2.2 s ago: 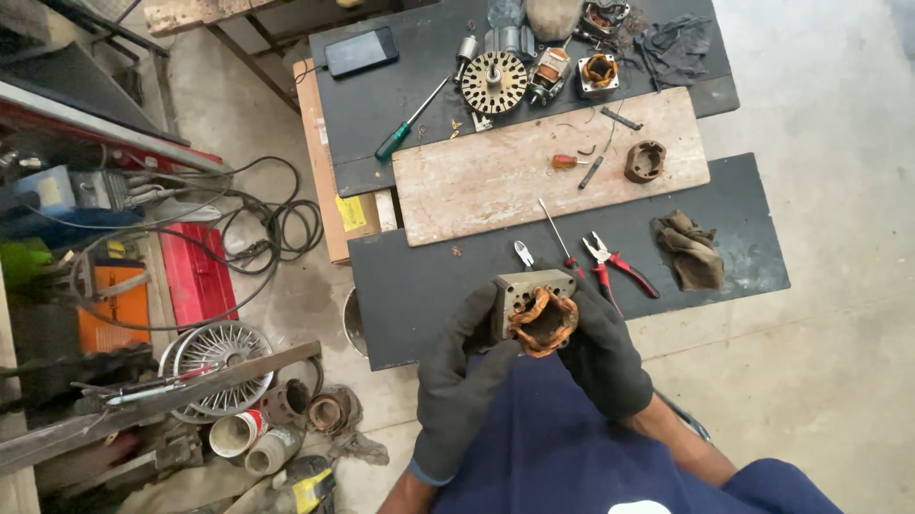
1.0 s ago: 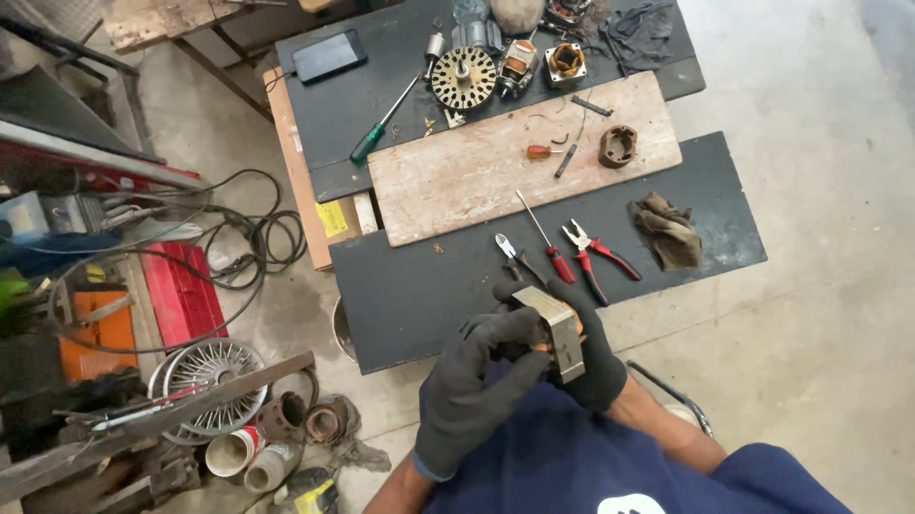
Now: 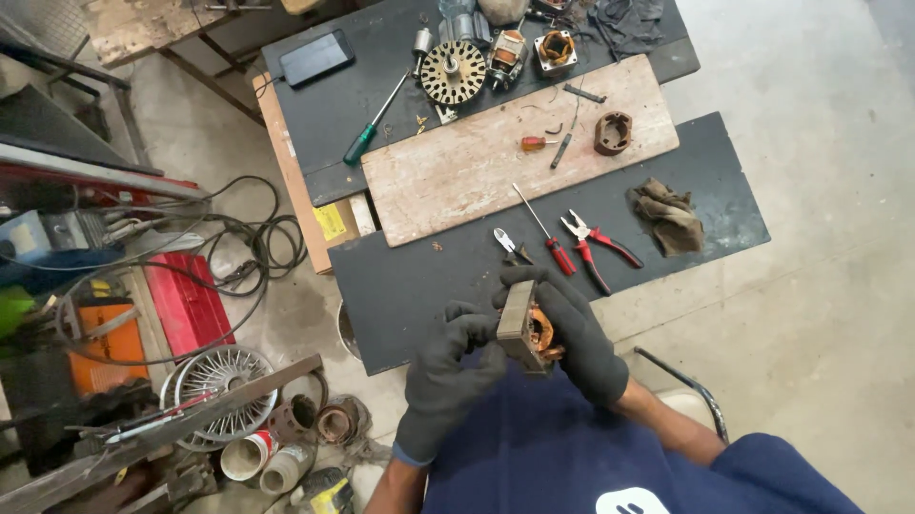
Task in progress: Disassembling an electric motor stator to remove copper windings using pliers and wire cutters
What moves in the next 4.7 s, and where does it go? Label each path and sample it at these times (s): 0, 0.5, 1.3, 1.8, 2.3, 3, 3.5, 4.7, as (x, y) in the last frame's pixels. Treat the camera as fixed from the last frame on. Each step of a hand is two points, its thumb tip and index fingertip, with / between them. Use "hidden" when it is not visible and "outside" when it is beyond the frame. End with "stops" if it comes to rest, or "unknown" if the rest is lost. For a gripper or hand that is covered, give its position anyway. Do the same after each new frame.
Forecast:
square metal stator with copper windings: (526, 328) (531, 317) (523, 266) (509, 270) (493, 276) (464, 249) (447, 250) (399, 310)
left hand: (490, 345)/(499, 336) (469, 303)/(469, 296) (517, 309)/(495, 241) (506, 305)/(469, 242) (480, 312)/(453, 240) (448, 279)/(431, 214) (388, 250)/(430, 226) (384, 299)/(380, 293)
right hand: (534, 293)/(504, 281) (538, 292)/(521, 260) (527, 259)/(524, 228) (548, 257)/(522, 231) (533, 261)/(519, 238) (499, 237)/(481, 214) (491, 264)/(475, 213) (539, 296)/(544, 276)

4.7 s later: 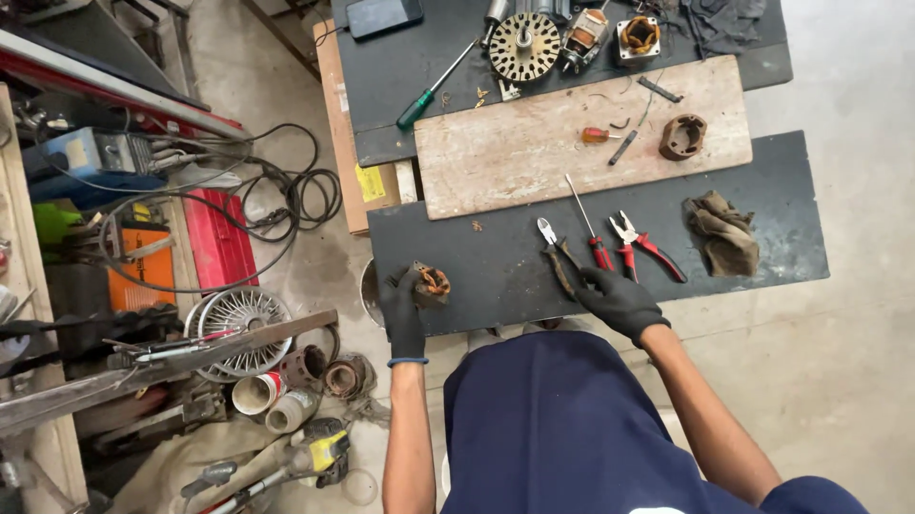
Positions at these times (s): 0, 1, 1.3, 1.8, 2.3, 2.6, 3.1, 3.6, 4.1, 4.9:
square metal stator with copper windings: (429, 284) (447, 286) (451, 284) (449, 293) (455, 294) (441, 283) (427, 271) (441, 275) stops
dark-handled wire cutters: (556, 250) (553, 249) (561, 244) (515, 288) (511, 287) (508, 287) (499, 281) (493, 280) (489, 276) (491, 287)
left hand: (416, 271)/(412, 265) (449, 282)/(436, 275) (449, 281)/(437, 266) (452, 284)/(444, 283) (473, 303)/(452, 273) (432, 302)/(426, 269) (446, 275)/(412, 254) (462, 283)/(426, 258) (463, 285)/(424, 259) (460, 292)/(423, 263)
right hand: (573, 294)/(580, 274) (546, 279)/(568, 265) (557, 254)/(568, 252) (530, 311)/(522, 291) (526, 300)/(513, 277) (522, 306)/(509, 282) (512, 300)/(503, 278) (508, 294)/(494, 272) (485, 279)/(492, 274) (489, 300)/(488, 282)

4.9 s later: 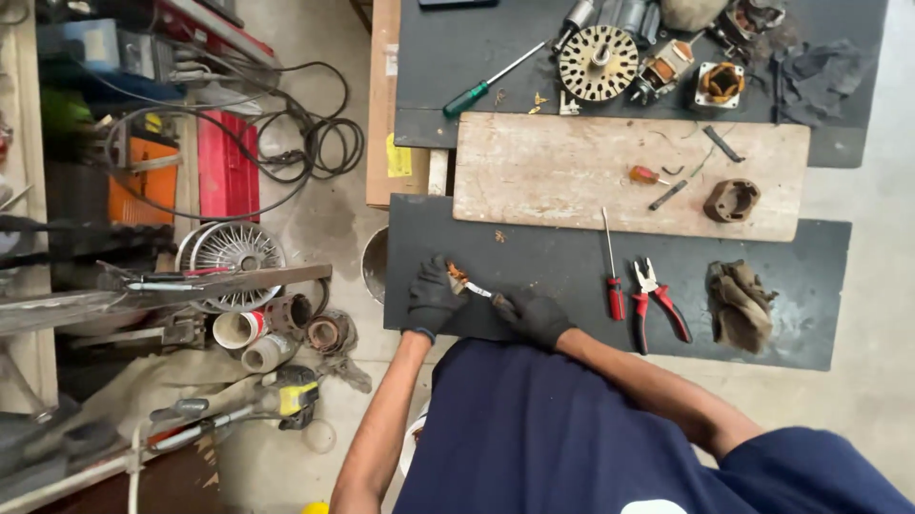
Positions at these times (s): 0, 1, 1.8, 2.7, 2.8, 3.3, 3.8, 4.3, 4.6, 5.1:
dark-handled wire cutters: (500, 300) (493, 298) (496, 305) (496, 301) (496, 300) (489, 301) (493, 301) (491, 319) (492, 308) (486, 293)
left hand: (467, 293)/(437, 256) (451, 235)/(431, 237) (462, 283)/(440, 250) (459, 261)/(437, 244) (457, 262)/(434, 247) (444, 238)/(426, 237) (461, 280)/(439, 249) (445, 253)/(426, 248) (459, 283)/(438, 250) (449, 243)/(427, 235)
right hand: (496, 311)/(498, 292) (485, 302)/(499, 309) (490, 311)/(498, 295) (491, 312)/(491, 291) (492, 311)/(494, 288) (482, 310)/(487, 296) (482, 308)/(484, 283) (486, 332)/(493, 311) (490, 319)/(496, 300) (481, 302)/(486, 285)

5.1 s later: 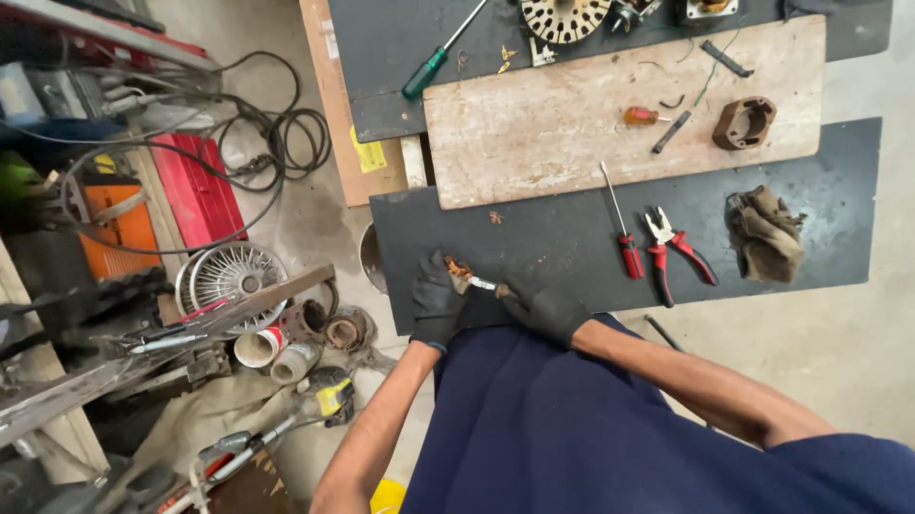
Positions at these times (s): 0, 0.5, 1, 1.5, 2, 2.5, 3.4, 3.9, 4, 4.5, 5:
square metal stator with copper windings: (457, 274) (457, 276) (454, 277) (462, 278) (452, 274) (458, 279) (458, 278) (461, 283) (467, 291) (472, 296) (469, 287)
left hand: (452, 246)/(427, 244) (444, 257)/(427, 259) (447, 249)/(434, 256) (470, 274)/(441, 256) (443, 245)/(421, 249) (441, 256)/(424, 259) (446, 245)/(429, 242) (478, 288)/(436, 262) (479, 288)/(437, 270) (440, 257)/(450, 276) (440, 256)/(448, 274)
right hand: (501, 301)/(502, 281) (500, 300)/(501, 286) (499, 307)/(493, 278) (508, 307)/(509, 285) (496, 302)/(499, 280) (494, 299)/(503, 293) (504, 307)/(506, 288) (520, 306)/(517, 282) (519, 307)/(516, 283) (508, 304)/(495, 279) (511, 304)/(499, 278)

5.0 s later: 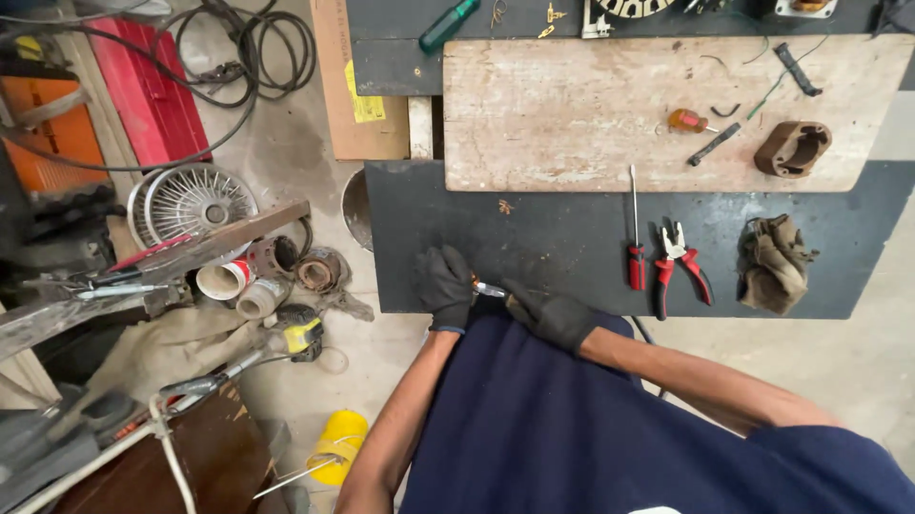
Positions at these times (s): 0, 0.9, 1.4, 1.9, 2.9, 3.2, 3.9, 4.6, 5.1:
right hand: (512, 309)/(503, 278) (505, 311)/(507, 281) (512, 301)/(520, 282) (513, 304)/(511, 277) (515, 293)/(515, 275) (508, 298)/(520, 278) (513, 310)/(521, 281) (535, 316)/(532, 297) (524, 308)/(518, 281)

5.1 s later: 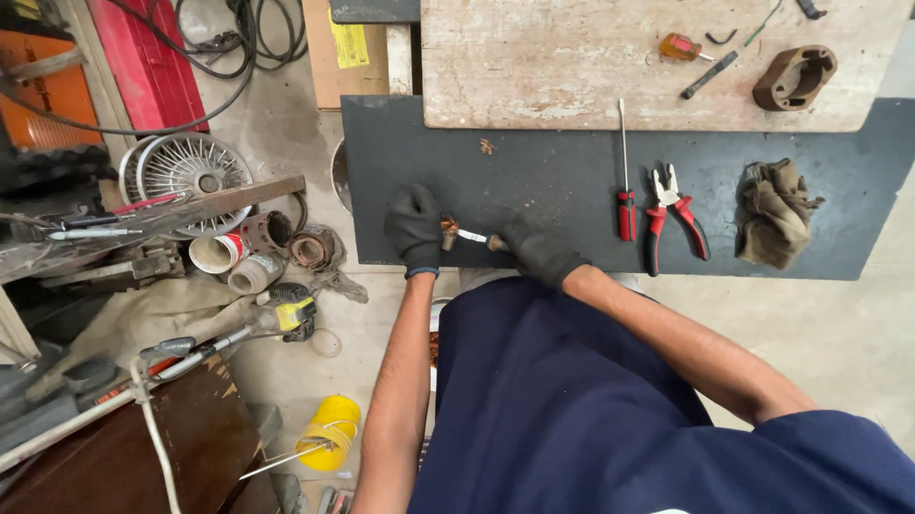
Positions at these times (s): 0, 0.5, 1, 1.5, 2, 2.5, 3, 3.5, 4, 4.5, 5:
square metal stator with copper windings: (446, 233) (443, 228) (440, 225) (462, 244) (453, 240) (447, 237) (445, 230) stops
dark-handled wire cutters: (496, 243) (489, 239) (493, 245) (497, 249) (494, 251) (498, 259) (499, 236) (520, 232) (507, 256) (494, 247) (480, 241)
left hand: (412, 187)/(425, 209) (406, 181)/(420, 207) (408, 184)/(416, 204) (449, 216)/(434, 213) (437, 207)/(425, 215) (419, 197)/(425, 217) (415, 190)/(422, 209) (415, 187)/(422, 209) (411, 187)/(421, 208) stops
right hand: (505, 262)/(500, 233) (481, 251)/(493, 232) (497, 264)/(503, 238) (491, 254)/(504, 248) (484, 264)/(500, 235) (498, 272)/(498, 244) (497, 257)/(495, 231) (532, 271)/(523, 257) (509, 285)/(509, 270) (502, 269)/(497, 260) (487, 262)/(497, 251)

